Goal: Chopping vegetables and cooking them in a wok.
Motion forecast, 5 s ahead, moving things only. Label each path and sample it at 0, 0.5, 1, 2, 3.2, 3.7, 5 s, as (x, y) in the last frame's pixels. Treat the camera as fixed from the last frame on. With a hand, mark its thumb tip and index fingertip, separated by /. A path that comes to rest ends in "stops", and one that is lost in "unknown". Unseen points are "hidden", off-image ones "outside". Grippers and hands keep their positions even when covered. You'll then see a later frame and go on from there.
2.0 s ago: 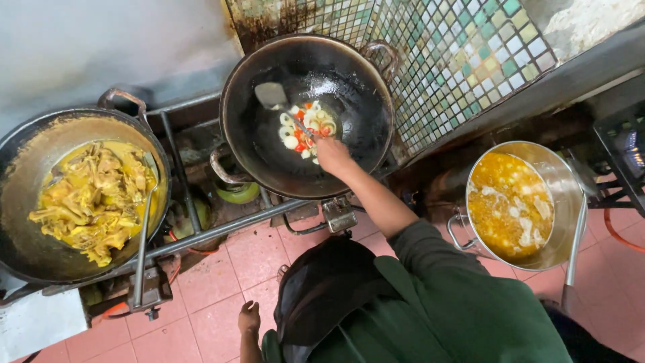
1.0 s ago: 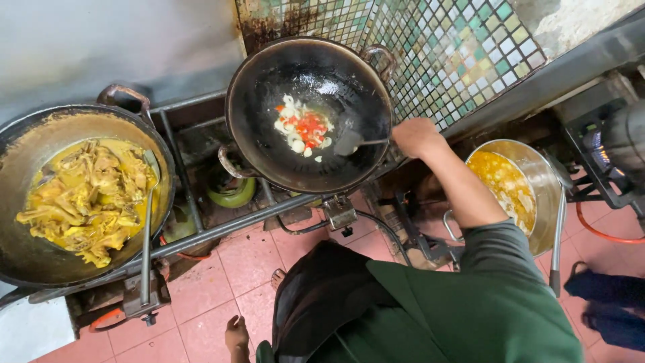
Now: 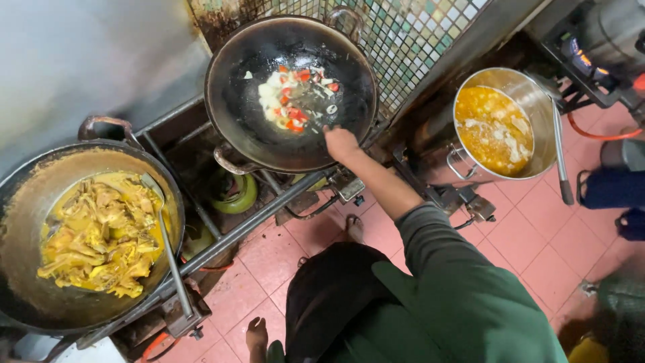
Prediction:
metal spatula with brown wooden handle: (316, 117) (331, 137) hidden hidden hidden hidden hidden
sliced onion and red vegetables: (295, 99) (286, 118) stops
left hand: (265, 312)/(259, 313) (269, 305)/(263, 304) (354, 261)/(346, 251) (565, 329)/(556, 321) outside outside outside
right hand: (329, 134)/(327, 128) (365, 172)/(361, 143) (482, 347)/(490, 333) outside outside outside outside

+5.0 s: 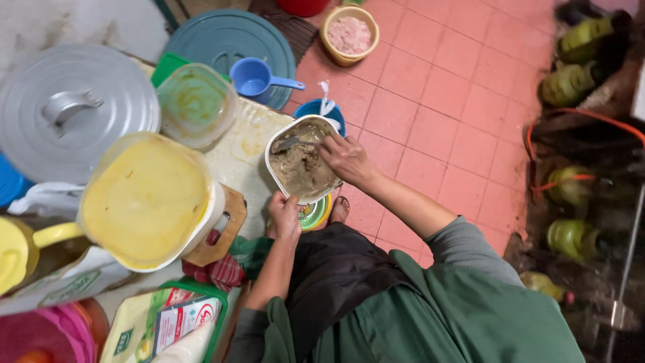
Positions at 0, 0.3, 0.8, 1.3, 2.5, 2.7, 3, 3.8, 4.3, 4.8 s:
white square tub of spice paste: (305, 159) (356, 161) (487, 196) (571, 229) outside outside outside outside outside outside
metal spoon: (299, 142) (387, 173) (515, 218) (615, 272) outside outside outside outside outside outside
left hand: (297, 196)/(292, 199) (332, 193)/(324, 196) (441, 209)/(437, 208) (518, 224)/(518, 220) outside outside outside outside outside outside
right hand: (328, 155)/(321, 144) (409, 180)/(404, 170) (519, 228)/(520, 223) (604, 283)/(603, 281) outside outside outside outside outside outside

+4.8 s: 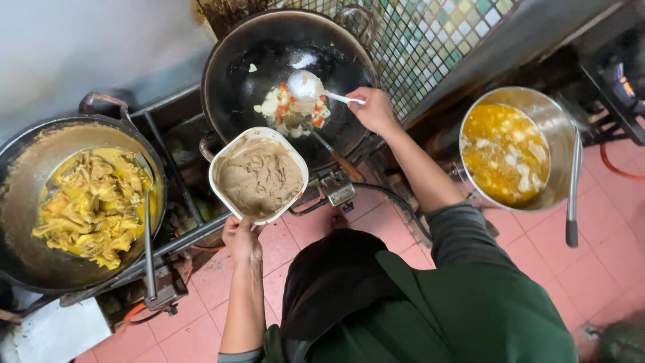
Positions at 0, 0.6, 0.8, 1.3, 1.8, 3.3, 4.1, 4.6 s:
white square tub of spice paste: (258, 175) (414, 237) (471, 298) outside outside outside hidden hidden
metal spoon: (326, 93) (456, 265) outside outside outside outside hidden hidden
left hand: (249, 215)/(244, 219) (362, 242)/(360, 241) (415, 281)/(414, 277) outside outside outside outside outside
right hand: (350, 103)/(349, 97) (456, 293)/(461, 283) outside outside outside outside (380, 256)/(373, 245) (355, 142)/(352, 136)

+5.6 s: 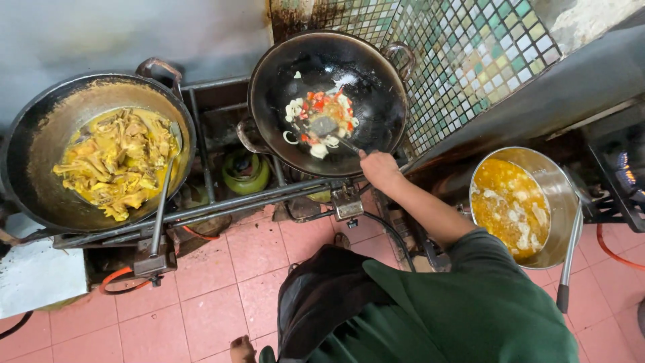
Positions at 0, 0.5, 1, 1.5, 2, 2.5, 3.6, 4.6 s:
metal spatula with brown wooden handle: (344, 141) (358, 123) (337, 117) (369, 108) (349, 72) (394, 48) (374, 98) (412, 100)
left hand: (247, 323)/(245, 327) (265, 285)/(261, 287) (261, 202)/(246, 186) (268, 173)/(256, 154) (274, 175)/(258, 156) (269, 173)/(253, 154) (274, 184)/(259, 166) (281, 196)/(265, 182)
right hand: (369, 159)/(362, 146) (373, 140)/(368, 129) (367, 140)/(357, 128) (394, 121)/(392, 120) (380, 77)/(373, 77) (419, 55)/(422, 54) (406, 90)/(407, 91) (439, 79)/(434, 81)

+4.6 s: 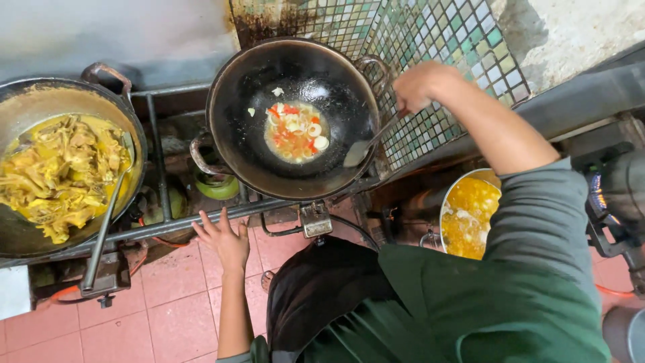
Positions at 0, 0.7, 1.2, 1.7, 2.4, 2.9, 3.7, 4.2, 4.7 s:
metal spatula with brown wooden handle: (379, 135) (290, 125) (359, 150) (313, 101) (316, 146) (301, 141) (322, 161) (331, 160) (345, 148)
left hand: (243, 223)/(226, 208) (230, 218)/(215, 199) (227, 218)/(217, 196) (233, 223)/(223, 203) (246, 232)/(233, 212) (249, 238)/(237, 219) (249, 245)/(238, 225) stops
right hand: (410, 112)/(405, 113) (326, 146)/(325, 144) (379, 147)/(384, 144) (348, 123)/(350, 119) (339, 165)/(336, 159) (323, 166)/(321, 158) (346, 173)/(341, 165) (353, 174)/(353, 170) (359, 165)/(361, 163)

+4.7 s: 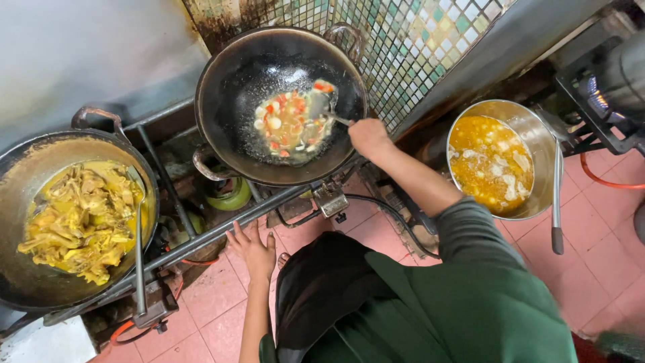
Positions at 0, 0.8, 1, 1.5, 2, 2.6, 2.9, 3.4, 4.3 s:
metal spatula with brown wooden handle: (337, 116) (285, 81) (323, 79) (281, 123) (302, 115) (286, 159) (262, 181) (135, 303) hidden
sliced onion and red vegetables: (292, 122) (289, 121) (286, 119) (282, 113) (286, 118) (291, 121) (291, 121) (291, 121) hidden
left hand: (272, 234)/(256, 218) (274, 232)/(255, 218) (270, 232)/(248, 216) (239, 200)/(219, 182) (258, 237)/(241, 225) outside outside outside outside
right hand: (354, 131)/(356, 130) (325, 88)/(326, 90) (350, 79)/(355, 78) (326, 133)/(319, 133) (354, 127)/(334, 118) (330, 177)/(319, 157) (299, 201)/(298, 180) outside outside

